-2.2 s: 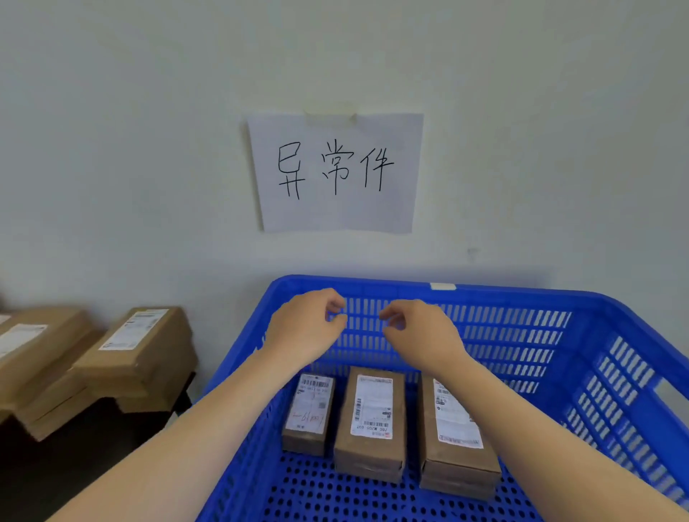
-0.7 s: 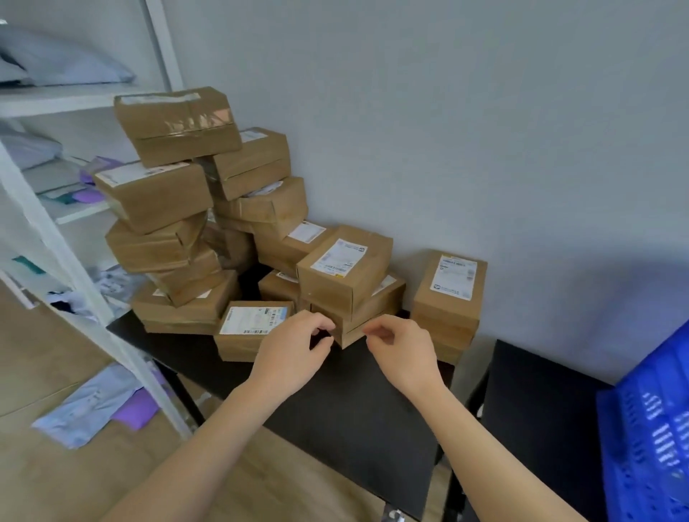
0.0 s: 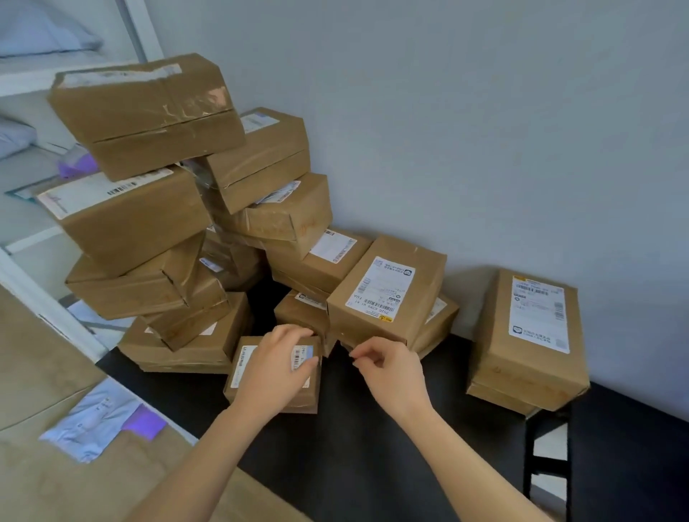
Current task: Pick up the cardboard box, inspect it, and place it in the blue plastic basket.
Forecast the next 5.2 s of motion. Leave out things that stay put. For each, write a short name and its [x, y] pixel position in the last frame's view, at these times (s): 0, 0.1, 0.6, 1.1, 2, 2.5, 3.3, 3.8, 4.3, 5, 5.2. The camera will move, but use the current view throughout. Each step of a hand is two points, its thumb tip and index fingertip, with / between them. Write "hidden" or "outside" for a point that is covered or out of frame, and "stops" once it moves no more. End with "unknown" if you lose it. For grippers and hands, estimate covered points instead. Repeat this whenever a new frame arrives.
small cardboard box with blue-marked label: [276, 375] [276, 375] [281, 372] [302, 414] [342, 426] [342, 426] [325, 409] [338, 415] [348, 421] stops
left hand: [317, 351]/[312, 324] [306, 359]/[299, 323] [297, 375]/[292, 324] [314, 387]/[303, 369] [339, 398]/[331, 381] [339, 398]/[331, 383] [312, 357]/[310, 357] [336, 371]/[334, 372] [347, 385]/[341, 380] stops
right hand: [361, 355]/[348, 351] [345, 358]/[333, 355] [310, 387]/[329, 371] [329, 396]/[361, 383] [342, 404]/[368, 399] [341, 404]/[364, 398] [343, 395]/[357, 389] [345, 374]/[356, 388] [343, 389]/[356, 394] stops

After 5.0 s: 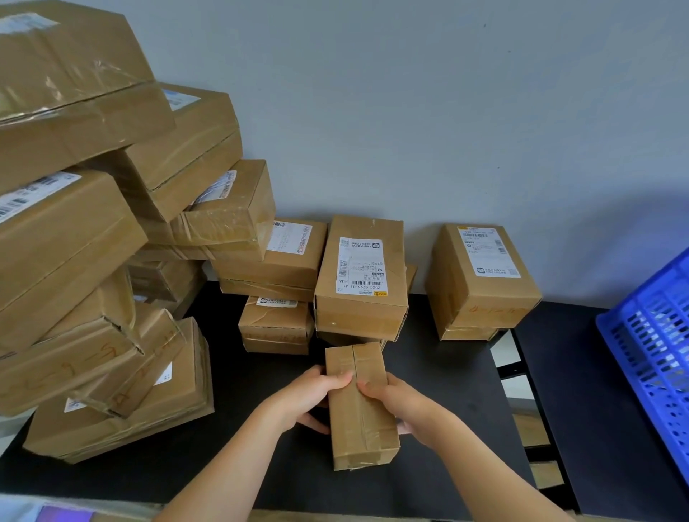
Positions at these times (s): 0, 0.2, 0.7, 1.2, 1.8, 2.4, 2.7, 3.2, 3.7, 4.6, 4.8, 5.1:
left hand: [355, 372]/[340, 370] [355, 373]/[340, 370] [352, 365]/[335, 368] [306, 366]/[309, 360] [324, 378]/[310, 376] [356, 383]/[329, 383] [359, 385]/[334, 384] [360, 390]/[335, 382] [361, 390]/[335, 382] [335, 367]/[335, 386] [337, 370]/[335, 382] [350, 371]/[326, 374]
right hand: [354, 376]/[362, 375] [354, 377]/[360, 377] [354, 377]/[363, 375] [323, 387]/[384, 337] [338, 390]/[386, 344] [360, 394]/[385, 382] [359, 396]/[384, 383] [363, 398]/[381, 388] [363, 397]/[380, 387] [377, 396]/[384, 386] [385, 397]/[389, 385] [395, 394]/[406, 372]

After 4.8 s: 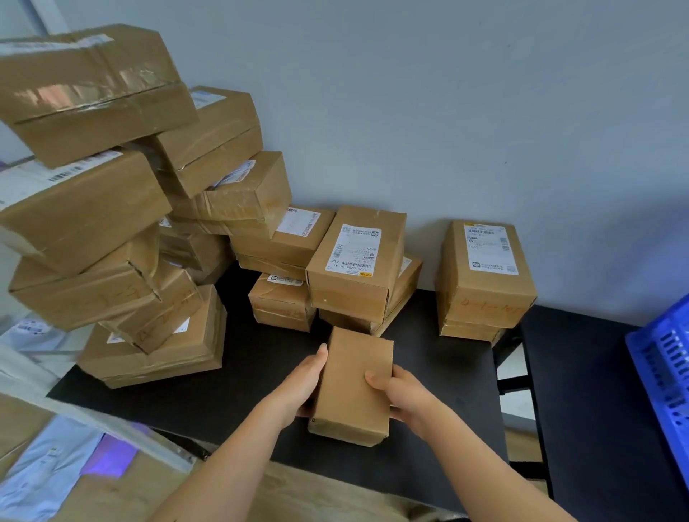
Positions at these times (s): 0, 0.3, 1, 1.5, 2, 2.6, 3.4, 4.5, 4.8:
small cardboard box with blue-marked label: [352, 386] [354, 384] [391, 392] [391, 392] [391, 393] [390, 394] [424, 391] [416, 383] [415, 383]
left hand: [324, 343]/[325, 356] [335, 344]/[319, 348] [385, 368]/[362, 355] [385, 372]/[368, 360] [385, 375]/[371, 366] [384, 376]/[371, 370] [411, 338]/[398, 346] [414, 351]/[388, 338] [415, 353]/[389, 337]
right hand: [364, 373]/[376, 366] [374, 372]/[394, 357] [384, 364]/[401, 367] [387, 372]/[400, 373] [387, 373]/[401, 372] [387, 376]/[399, 373] [470, 336]/[455, 356] [420, 360]/[448, 354] [418, 359]/[439, 358]

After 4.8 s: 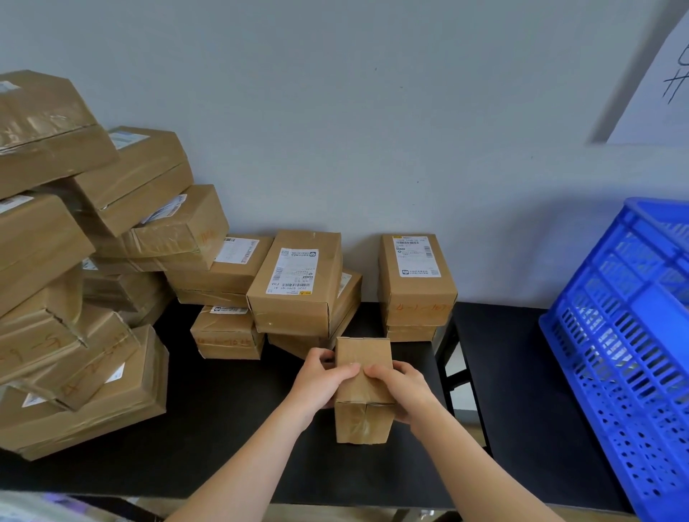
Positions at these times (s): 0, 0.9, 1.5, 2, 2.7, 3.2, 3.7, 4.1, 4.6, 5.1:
left hand: [359, 361]/[335, 349] [358, 358]/[335, 349] [345, 435]/[341, 378] [365, 392]/[348, 369] [348, 361]/[337, 371] [352, 351]/[343, 395] [362, 373]/[339, 354] [364, 368]/[349, 344] [317, 373]/[325, 358] [323, 376]/[327, 363]
right hand: [363, 366]/[384, 362] [364, 367]/[382, 363] [379, 441]/[383, 401] [360, 399]/[382, 388] [351, 423]/[377, 375] [388, 368]/[395, 371] [374, 373]/[392, 366] [377, 372]/[393, 365] [326, 374]/[382, 331] [369, 377]/[417, 345]

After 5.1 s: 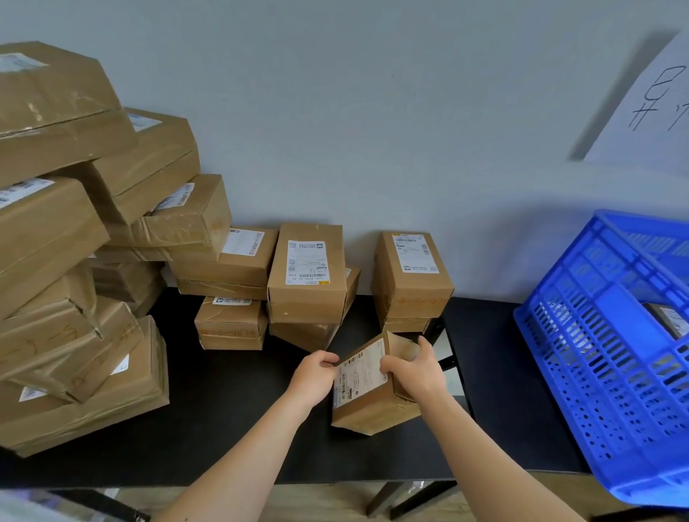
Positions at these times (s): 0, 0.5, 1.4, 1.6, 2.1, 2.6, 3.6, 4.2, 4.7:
small cardboard box with blue-marked label: [377, 384] [397, 381] [419, 372] [422, 372] [427, 366] stops
larger cardboard box with yellow-marked label: [308, 273] [308, 273] [308, 273] [308, 273] [308, 273] [310, 272] [326, 257] [323, 275] [313, 329]
left hand: [333, 364]/[335, 353] [385, 371]/[356, 373] [419, 378]/[401, 349] [415, 366]/[395, 342] [369, 287]/[372, 283] [292, 259]/[271, 251] [292, 252]/[291, 237] [284, 253]/[264, 247] [286, 318]/[263, 304]
right hand: [381, 365]/[420, 335] [416, 390]/[439, 382] [444, 383]/[448, 375] [448, 368]/[460, 362] [401, 295]/[396, 291] [334, 266]/[349, 278] [351, 249]/[364, 258] [345, 279]/[359, 271] [340, 323]/[357, 318]

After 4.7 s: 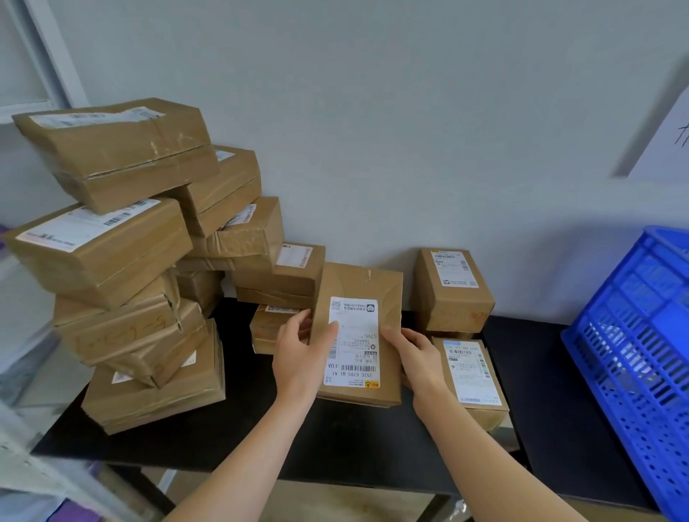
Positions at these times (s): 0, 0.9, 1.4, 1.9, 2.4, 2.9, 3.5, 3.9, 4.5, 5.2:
larger cardboard box with yellow-marked label: [356, 335] [349, 406] [346, 409] [344, 409] [344, 409] [317, 401] [333, 397] stops
left hand: [335, 320]/[313, 308] [335, 395]/[308, 375] [342, 398]/[310, 383] [341, 402]/[319, 399] [328, 383]/[318, 394] [295, 355]/[279, 376] [323, 358]/[297, 357] [329, 357]/[304, 354] [333, 360]/[311, 354] [331, 362]/[312, 358]
right hand: [382, 328]/[397, 325] [366, 397]/[387, 385] [358, 394]/[379, 386] [357, 397]/[375, 390] [359, 396]/[370, 393] [354, 393]/[348, 378] [353, 373]/[345, 384] [338, 361]/[343, 358] [339, 364]/[344, 361] [338, 367]/[342, 367]

